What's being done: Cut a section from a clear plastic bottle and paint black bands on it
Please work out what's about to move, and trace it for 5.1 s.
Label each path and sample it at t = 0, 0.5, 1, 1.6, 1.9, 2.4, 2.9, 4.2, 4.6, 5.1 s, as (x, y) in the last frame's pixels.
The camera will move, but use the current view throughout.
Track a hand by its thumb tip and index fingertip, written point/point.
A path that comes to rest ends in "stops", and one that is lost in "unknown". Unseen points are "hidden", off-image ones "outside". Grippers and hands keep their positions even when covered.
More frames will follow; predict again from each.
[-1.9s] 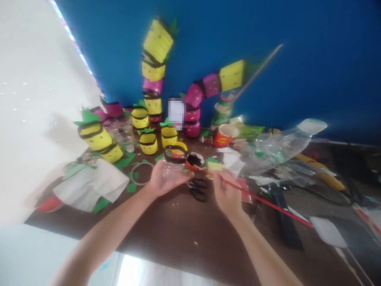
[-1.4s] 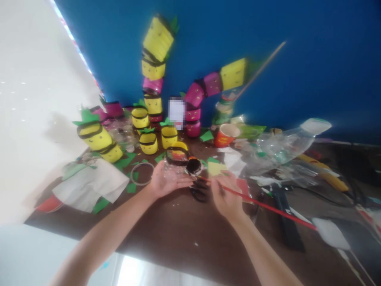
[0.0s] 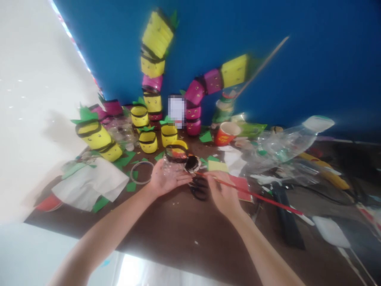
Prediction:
clear plastic bottle section with black rim: (176, 162) (173, 161) (173, 164) (170, 165) (169, 165) (169, 166) (170, 166) (179, 162) (181, 167) (184, 172)
long red paintbrush: (248, 193) (263, 204) (268, 208) (262, 218) (272, 227) (251, 227) (255, 228) (263, 199) (271, 196) (276, 199)
small red cup of black paint: (192, 164) (192, 166) (195, 167) (193, 171) (193, 173) (193, 170) (193, 169) (199, 161) stops
left hand: (166, 158)/(186, 164) (169, 159)/(185, 161) (170, 160)/(188, 164) (168, 160)/(184, 162) (168, 158)/(185, 161) (168, 157)/(187, 165) (166, 156)/(186, 159) (169, 156)/(181, 154) (170, 158)/(181, 157) (171, 161)/(178, 161)
right hand: (210, 177)/(205, 177) (211, 181)/(205, 181) (215, 181)/(208, 182) (207, 186)/(201, 187) (209, 187)/(204, 187) (210, 188)/(204, 185) (208, 187)/(203, 185) (218, 174)/(213, 174) (225, 171)/(218, 173) (226, 172)/(219, 174)

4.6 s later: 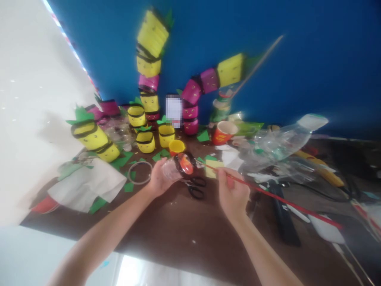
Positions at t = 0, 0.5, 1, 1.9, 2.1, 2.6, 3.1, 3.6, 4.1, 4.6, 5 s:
long red paintbrush: (267, 194) (271, 196) (283, 208) (241, 224) (243, 224) (236, 224) (242, 224) (246, 226) (247, 226) (252, 226) (240, 223)
left hand: (167, 158)/(178, 156) (168, 160)/(175, 160) (167, 158)/(178, 159) (168, 161)/(169, 155) (168, 161)/(169, 155) (168, 163)/(169, 155) stops
right hand: (221, 170)/(215, 172) (222, 171)/(216, 173) (244, 176)/(233, 173) (212, 186)/(208, 188) (213, 188)/(209, 189) (210, 188)/(207, 189) (213, 189)/(210, 190) (213, 191)/(210, 195) stops

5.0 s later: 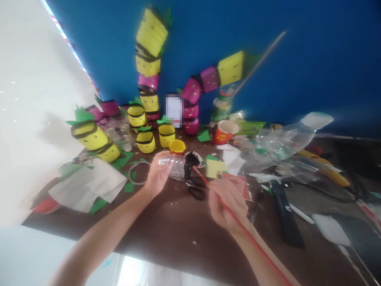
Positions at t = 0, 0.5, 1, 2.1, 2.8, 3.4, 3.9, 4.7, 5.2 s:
clear plastic bottle section with black rim: (179, 167) (162, 175) (168, 179) (169, 180) (169, 180) (169, 180) (160, 171) (180, 168) (182, 167)
long red paintbrush: (240, 225) (265, 210) (253, 232) (258, 222) (259, 219) (260, 221) (260, 208) (258, 221) (248, 219)
left hand: (168, 165)/(168, 153) (156, 154)/(164, 154) (158, 159)/(161, 159) (160, 160)/(161, 161) (160, 161)/(162, 160) (160, 160)/(162, 161) (159, 154)/(167, 155) (171, 154)/(191, 168) (170, 155)/(188, 166)
right hand: (213, 191)/(210, 195) (221, 194)/(215, 195) (201, 207)/(195, 212) (207, 203)/(199, 210) (206, 201)/(196, 207) (206, 201)/(198, 208) (228, 197)/(217, 196) (218, 187)/(214, 183) (218, 186)/(214, 187)

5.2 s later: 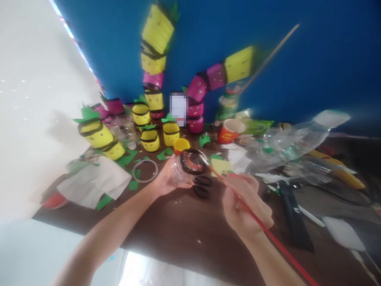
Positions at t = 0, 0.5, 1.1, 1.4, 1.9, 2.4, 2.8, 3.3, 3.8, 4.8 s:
clear plastic bottle section with black rim: (188, 166) (189, 166) (188, 164) (185, 160) (178, 157) (179, 159) (181, 158) (180, 155) (178, 154) (182, 155)
long red paintbrush: (258, 220) (252, 221) (255, 222) (259, 221) (254, 190) (249, 174) (274, 176) (279, 179) (268, 203) (261, 188)
small red cup of black paint: (197, 161) (197, 161) (197, 161) (197, 161) (197, 161) (199, 160) (205, 157) (197, 160) stops
left hand: (175, 153)/(193, 165) (174, 155)/(192, 162) (173, 154)/(190, 156) (168, 150)/(184, 151) (162, 150)/(181, 154) (165, 151)/(186, 155) (165, 151)/(187, 156) (168, 152)/(181, 153) (177, 160)/(179, 152) (168, 153)/(183, 154)
right hand: (225, 186)/(221, 186) (223, 186)/(220, 186) (225, 186)/(221, 185) (231, 187)/(226, 185) (216, 169)/(212, 170) (216, 162)/(211, 167) (241, 158)/(231, 165) (250, 161)/(236, 165) (235, 179)/(233, 172) (240, 173)/(236, 171)

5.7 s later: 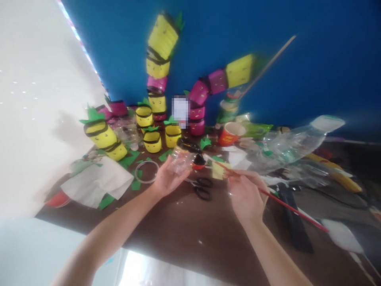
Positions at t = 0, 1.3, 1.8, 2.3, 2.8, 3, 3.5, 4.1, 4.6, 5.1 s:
clear plastic bottle section with black rim: (184, 156) (182, 159) (182, 159) (181, 161) (178, 163) (173, 164) (175, 165) stops
long red paintbrush: (263, 191) (265, 194) (265, 195) (260, 193) (257, 194) (263, 192) (250, 193) (255, 188) (257, 185) (252, 186)
left hand: (172, 154)/(185, 155) (176, 157)/(189, 156) (175, 158)/(188, 156) (177, 160)/(192, 161) (179, 163)/(186, 172) (179, 163)/(184, 174) (180, 165)/(186, 175) stops
right hand: (239, 175)/(236, 173) (241, 176)/(238, 174) (240, 179)/(236, 176) (238, 179)/(234, 176) (235, 180)/(231, 177) (240, 178)/(236, 175) (229, 184)/(225, 180) (238, 177)/(230, 177) (241, 174)/(229, 175) (239, 174)/(228, 174)

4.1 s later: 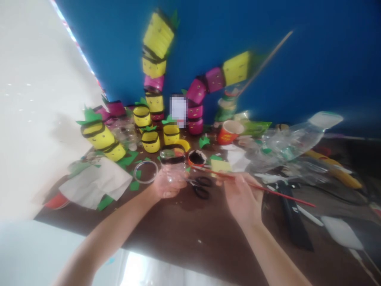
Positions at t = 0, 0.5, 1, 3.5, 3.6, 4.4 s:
clear plastic bottle section with black rim: (173, 164) (174, 165) (174, 165) (173, 163) (171, 163) (166, 171)
long red paintbrush: (252, 186) (254, 183) (250, 184) (261, 190) (260, 187) (243, 178)
left hand: (177, 164)/(185, 174) (180, 167)/(186, 176) (179, 166)/(186, 175) (177, 162)/(183, 171) (177, 162)/(182, 172) (181, 169)/(178, 183)

